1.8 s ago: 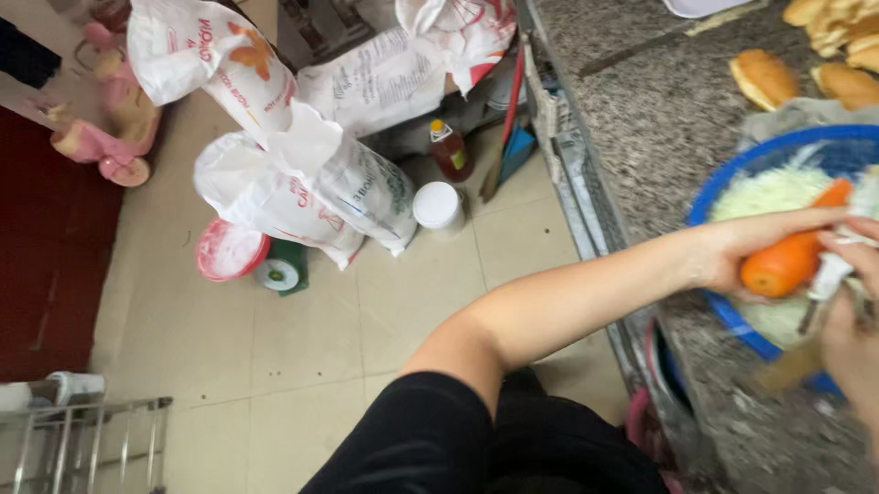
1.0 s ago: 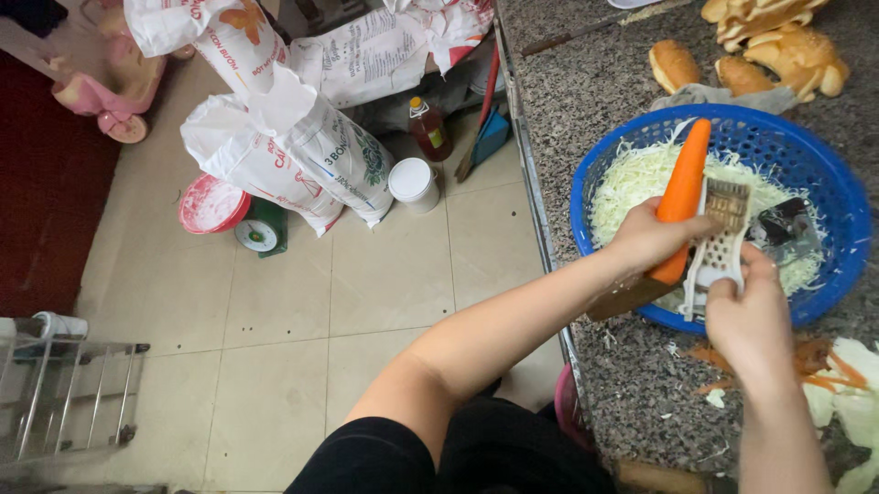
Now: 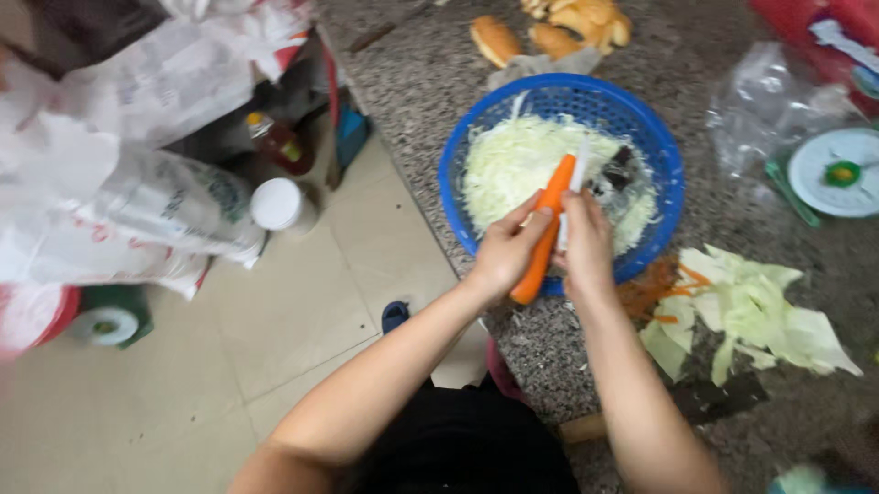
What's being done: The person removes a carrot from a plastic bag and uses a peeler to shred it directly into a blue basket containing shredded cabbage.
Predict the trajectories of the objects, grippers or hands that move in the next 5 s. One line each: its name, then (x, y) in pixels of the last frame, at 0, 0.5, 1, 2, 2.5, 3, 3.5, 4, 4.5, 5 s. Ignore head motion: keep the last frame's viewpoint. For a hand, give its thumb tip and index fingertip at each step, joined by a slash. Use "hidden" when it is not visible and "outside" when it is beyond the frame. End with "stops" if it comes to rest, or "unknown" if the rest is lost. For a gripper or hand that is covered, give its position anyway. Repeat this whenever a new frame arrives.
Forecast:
peeled orange carrot: (544, 228) (566, 259) (574, 217) (587, 228) (606, 189) (558, 239) (612, 192) (558, 244) (599, 216) (608, 212)
white handheld grater-peeler: (571, 200) (624, 214) (595, 219) (618, 242) (571, 210) (614, 256) (579, 221) (606, 260) (573, 229) (566, 224)
left hand: (546, 218)/(548, 200) (577, 230)/(585, 214) (576, 210)/(577, 225) (605, 215)/(621, 225) (623, 172)/(635, 189) (580, 233)/(596, 244) (633, 172)/(643, 195) (579, 242)/(595, 250) (613, 206)/(623, 219) (625, 199)/(635, 211)
right hand: (572, 194)/(561, 188) (620, 218)/(631, 213) (590, 240)/(602, 239) (617, 239)/(621, 248) (572, 219)/(587, 231) (602, 250)/(601, 255) (570, 231)/(575, 237) (594, 256)/(591, 260) (572, 236)/(578, 247) (561, 230)/(570, 245)

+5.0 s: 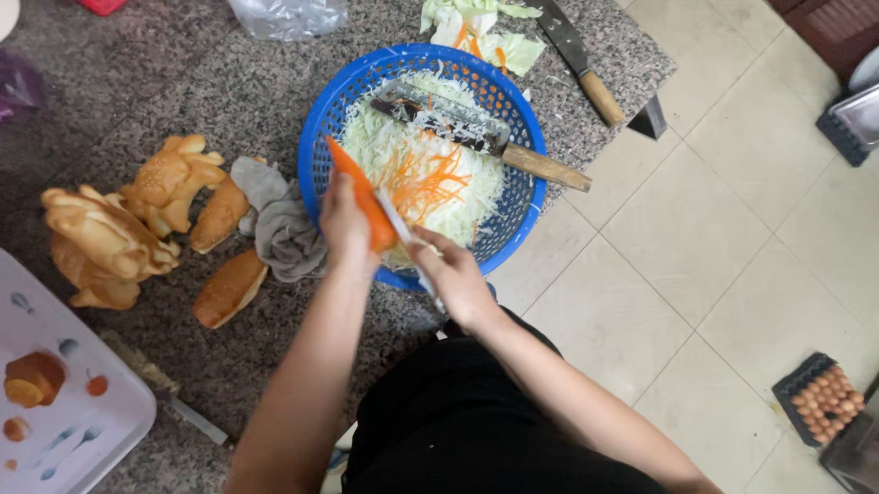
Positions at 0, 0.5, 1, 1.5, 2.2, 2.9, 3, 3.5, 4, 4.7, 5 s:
peeled orange carrot: (363, 193) (393, 218) (419, 228) (379, 202) (424, 253) (360, 177) (410, 218) (366, 210) (362, 201) (346, 185) (405, 210)
white handheld grater-peeler: (405, 240) (419, 220) (429, 190) (407, 228) (438, 212) (406, 235) (432, 198) (430, 238) (401, 237) (400, 241) (422, 212)
left hand: (351, 179)/(352, 165) (366, 191)/(385, 185) (407, 210)/(405, 192) (358, 178)/(363, 165) (413, 234)/(417, 224) (350, 160)/(361, 153) (393, 193)/(399, 188) (341, 188)/(370, 189) (336, 190)/(338, 172) (338, 173)/(357, 161) (381, 184)/(384, 166)
right hand: (423, 246)/(420, 230) (432, 227)/(430, 212) (436, 206)/(430, 197) (423, 234)/(422, 219) (449, 210)/(448, 192) (422, 235)/(422, 213) (439, 206)/(436, 192) (437, 242)/(443, 221) (412, 239)/(415, 220) (420, 241)/(417, 235) (432, 221)/(424, 215)

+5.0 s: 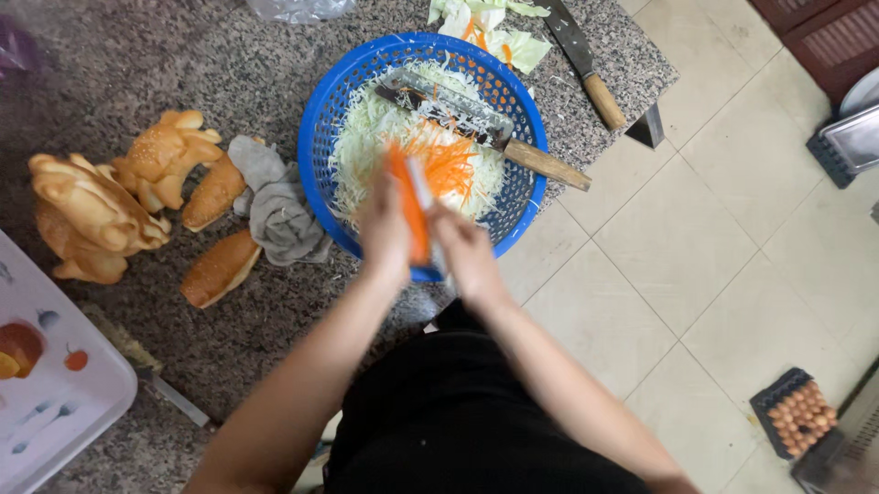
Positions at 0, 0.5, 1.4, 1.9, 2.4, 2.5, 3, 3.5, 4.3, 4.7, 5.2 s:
peeled orange carrot: (409, 206) (378, 194) (437, 247) (417, 219) (347, 170) (384, 203) (432, 237) (434, 240) (413, 204) (330, 153) (387, 234)
white handheld grater-peeler: (427, 209) (417, 225) (446, 198) (432, 207) (404, 243) (421, 221) (441, 182) (446, 189) (430, 218) (432, 239) (490, 204)
left hand: (388, 178)/(391, 161) (352, 173)/(368, 162) (411, 215)/(414, 201) (402, 191)/(409, 181) (336, 153)/(350, 141) (362, 174)/(379, 165) (421, 214)/(424, 210) (409, 201)/(415, 196) (398, 183)/(396, 170) (294, 125)/(311, 122) (369, 262)/(370, 226)
right hand: (437, 218)/(428, 212) (429, 226)/(427, 213) (449, 203)/(438, 200) (440, 216)/(429, 210) (423, 246)/(419, 241) (428, 224)/(425, 214) (451, 184)/(438, 190) (446, 203)/(437, 203) (432, 225)/(435, 212) (439, 244)/(430, 233) (498, 201)/(470, 217)

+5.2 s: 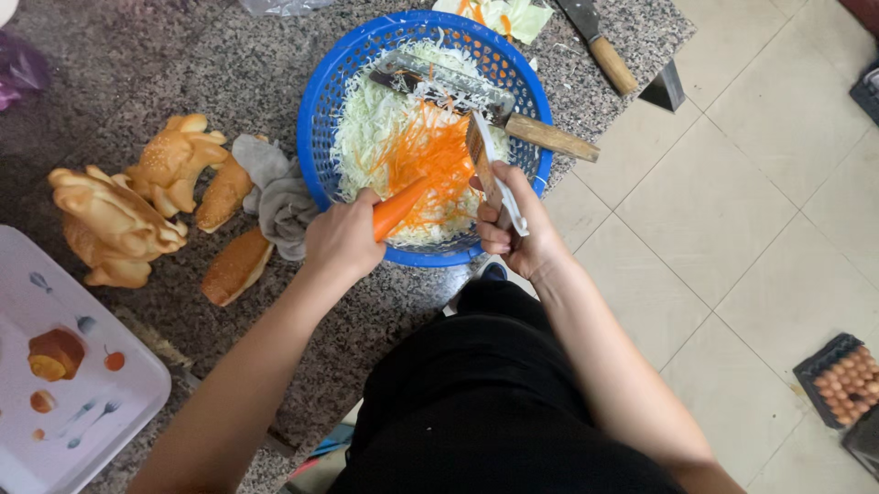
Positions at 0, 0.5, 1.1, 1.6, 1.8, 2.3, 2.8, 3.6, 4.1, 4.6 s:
peeled orange carrot: (391, 211) (373, 173) (373, 196) (368, 198) (367, 206) (374, 210) (371, 205) (369, 208) (424, 226) (422, 213)
white handheld grater-peeler: (494, 172) (519, 166) (457, 207) (401, 225) (390, 241) (399, 243) (397, 236) (406, 225) (433, 178) (431, 172)
left hand: (377, 241)/(374, 205) (364, 218)/(353, 183) (400, 192)/(396, 186) (401, 206)/(392, 194) (394, 215)/(398, 205) (403, 219)/(406, 209) (401, 210)/(401, 207) (405, 205)/(394, 188) (412, 216)/(413, 204) (398, 198)/(408, 192)
right hand: (502, 167)/(475, 187) (533, 161)/(494, 181) (474, 204)/(444, 218) (436, 212)/(423, 208) (433, 207)/(438, 168) (421, 210)/(422, 200) (436, 208)/(438, 202) (440, 217)/(443, 205) (439, 179)/(439, 163) (438, 171)/(437, 165)

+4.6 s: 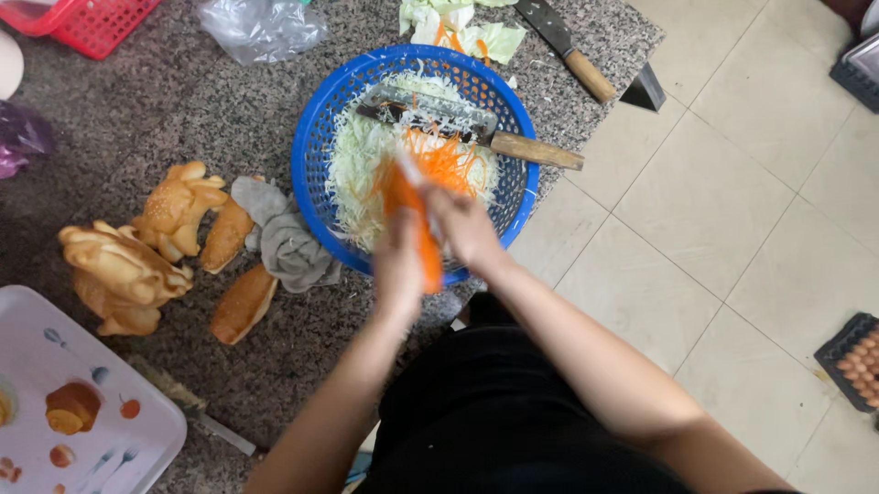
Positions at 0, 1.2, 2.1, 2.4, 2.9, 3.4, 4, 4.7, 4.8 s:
peeled orange carrot: (416, 226) (423, 206) (421, 203) (422, 209) (409, 182) (348, 156) (433, 200) (387, 171) (379, 169)
white handheld grater-peeler: (420, 187) (429, 191) (423, 175) (430, 172) (421, 169) (408, 223) (438, 156) (416, 198) (417, 203)
left hand: (391, 214)/(402, 207) (415, 186)/(425, 177) (415, 177)/(421, 165) (387, 178)/(385, 163) (390, 163)/(401, 159) (324, 128)/(344, 132) (406, 171)/(408, 158) (361, 148)/(366, 136) (348, 143)/(360, 136)
right hand: (426, 185)/(426, 180) (442, 198)/(431, 196) (436, 184)/(430, 180) (436, 178)/(426, 181) (434, 181)/(422, 191) (418, 220)/(411, 217) (441, 165)/(431, 162) (422, 198)/(411, 196) (428, 206)/(421, 200)

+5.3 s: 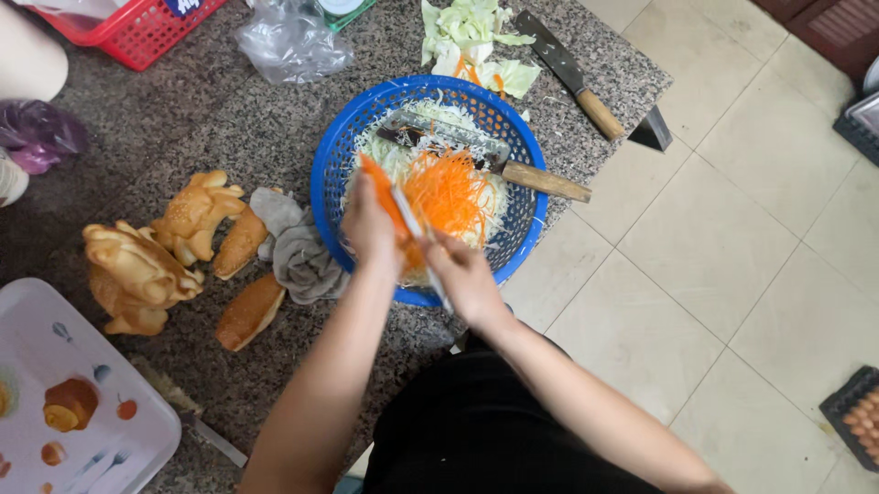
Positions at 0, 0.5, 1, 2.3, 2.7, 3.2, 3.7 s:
peeled orange carrot: (385, 196) (350, 190) (388, 205) (400, 227) (404, 217) (438, 230) (354, 208)
white handheld grater-peeler: (418, 239) (407, 260) (435, 229) (422, 222) (425, 225) (443, 199) (413, 270)
left hand: (364, 174)/(379, 161) (326, 161)/(335, 151) (363, 183)/(371, 174) (379, 209)/(388, 198) (369, 203)/(379, 195) (438, 210)/(434, 193) (339, 201)/(343, 191)
right hand: (429, 247)/(433, 232) (425, 255)/(420, 249) (446, 233)/(437, 225) (428, 224)/(429, 212) (432, 224)/(430, 213) (447, 205)/(439, 205) (428, 269)/(422, 261)

